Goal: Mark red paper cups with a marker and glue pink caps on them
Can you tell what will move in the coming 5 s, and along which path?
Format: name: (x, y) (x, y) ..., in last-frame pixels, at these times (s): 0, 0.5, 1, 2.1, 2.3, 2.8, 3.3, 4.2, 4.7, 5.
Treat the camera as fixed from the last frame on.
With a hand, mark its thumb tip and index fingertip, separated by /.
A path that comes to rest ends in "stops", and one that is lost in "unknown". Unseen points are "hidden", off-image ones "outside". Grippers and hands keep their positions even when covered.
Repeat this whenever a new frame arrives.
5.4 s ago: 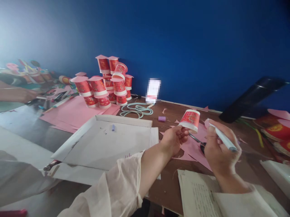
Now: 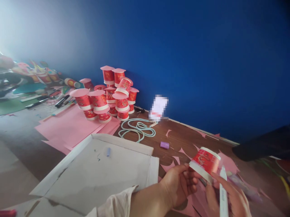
red paper cup with white rim: (205, 164) (202, 164) (197, 153) (200, 156) stops
pale blue marker: (223, 193) (220, 192) (224, 195) (221, 206) (224, 208) (224, 205) (226, 204) (228, 203) (241, 209) (238, 207)
left hand: (186, 165)/(191, 169) (202, 172)/(198, 175) (192, 162)/(192, 163) (197, 166)/(194, 167) (196, 164)/(192, 166) (197, 167)/(194, 166) (196, 166)/(193, 167) (196, 165)/(193, 167) (190, 161)/(190, 163) (191, 164)/(190, 164)
right hand: (209, 181)/(213, 176) (206, 183)/(210, 175) (210, 184)/(218, 175) (203, 186)/(203, 177) (204, 187)/(203, 179) (204, 183)/(204, 176) (206, 184)/(204, 175) (207, 184)/(205, 176) (215, 188)/(212, 179) (216, 187)/(213, 178)

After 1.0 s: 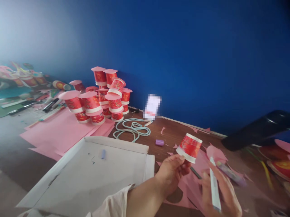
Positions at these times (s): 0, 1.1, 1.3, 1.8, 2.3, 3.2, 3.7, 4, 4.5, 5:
pale blue marker: (214, 184) (212, 194) (215, 196) (215, 192) (216, 192) (218, 190) (229, 195) (227, 192) (223, 189) (219, 190)
right hand: (202, 175)/(208, 166) (196, 178)/(195, 169) (197, 178)/(196, 171) (197, 175)/(197, 168) (199, 175)/(197, 168) (200, 176)/(197, 168) (207, 178)/(204, 170) (208, 177)/(204, 169) (206, 175)/(202, 168) (202, 176)/(202, 168)

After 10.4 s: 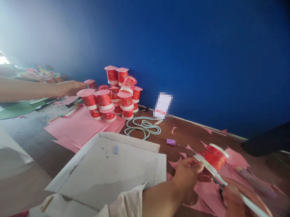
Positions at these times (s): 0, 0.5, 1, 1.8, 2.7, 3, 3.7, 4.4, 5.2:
red paper cup with white rim: (212, 159) (211, 156) (213, 159) (210, 157) (213, 159) (217, 161) (219, 163) (217, 163) (212, 158)
pale blue marker: hidden hidden (246, 196) (248, 198) (262, 207) (263, 207) (260, 206) (260, 207) (262, 205)
left hand: (208, 161)/(202, 167) (206, 160)/(202, 166) (207, 161)/(203, 166) (203, 159)/(201, 164) (212, 166)/(206, 170) (219, 172)/(211, 173) (223, 175)/(214, 176) (221, 173)/(211, 175) (210, 165)/(201, 166)

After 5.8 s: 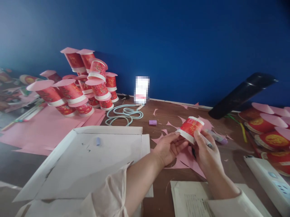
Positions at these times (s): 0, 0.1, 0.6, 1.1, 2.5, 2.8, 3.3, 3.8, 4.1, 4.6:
red paper cup with white rim: (191, 129) (190, 129) (181, 127) (178, 128) (180, 127) stops
pale blue marker: (206, 140) (205, 141) (214, 144) (211, 154) (206, 151) (206, 151) (207, 151) stops
left hand: (181, 132)/(182, 133) (187, 134)/(187, 134) (179, 132)/(176, 134) (176, 130)/(172, 131) (180, 131)/(176, 134) stops
right hand: (196, 134)/(196, 130) (194, 133)/(195, 130) (204, 138)/(210, 127) (197, 143)/(196, 136) (190, 142)/(189, 137) (191, 141)/(188, 137) (192, 141)/(189, 138) stops

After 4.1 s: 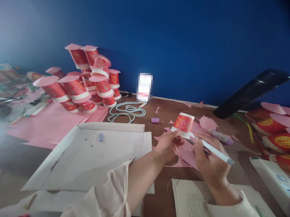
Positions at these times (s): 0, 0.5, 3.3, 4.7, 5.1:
red paper cup with white rim: (184, 125) (183, 124) (191, 127) (181, 123) (183, 124)
left hand: (182, 129)/(177, 133) (182, 128)/(178, 132) (196, 137)/(194, 137) (183, 130)/(181, 131) (186, 129)/(183, 133)

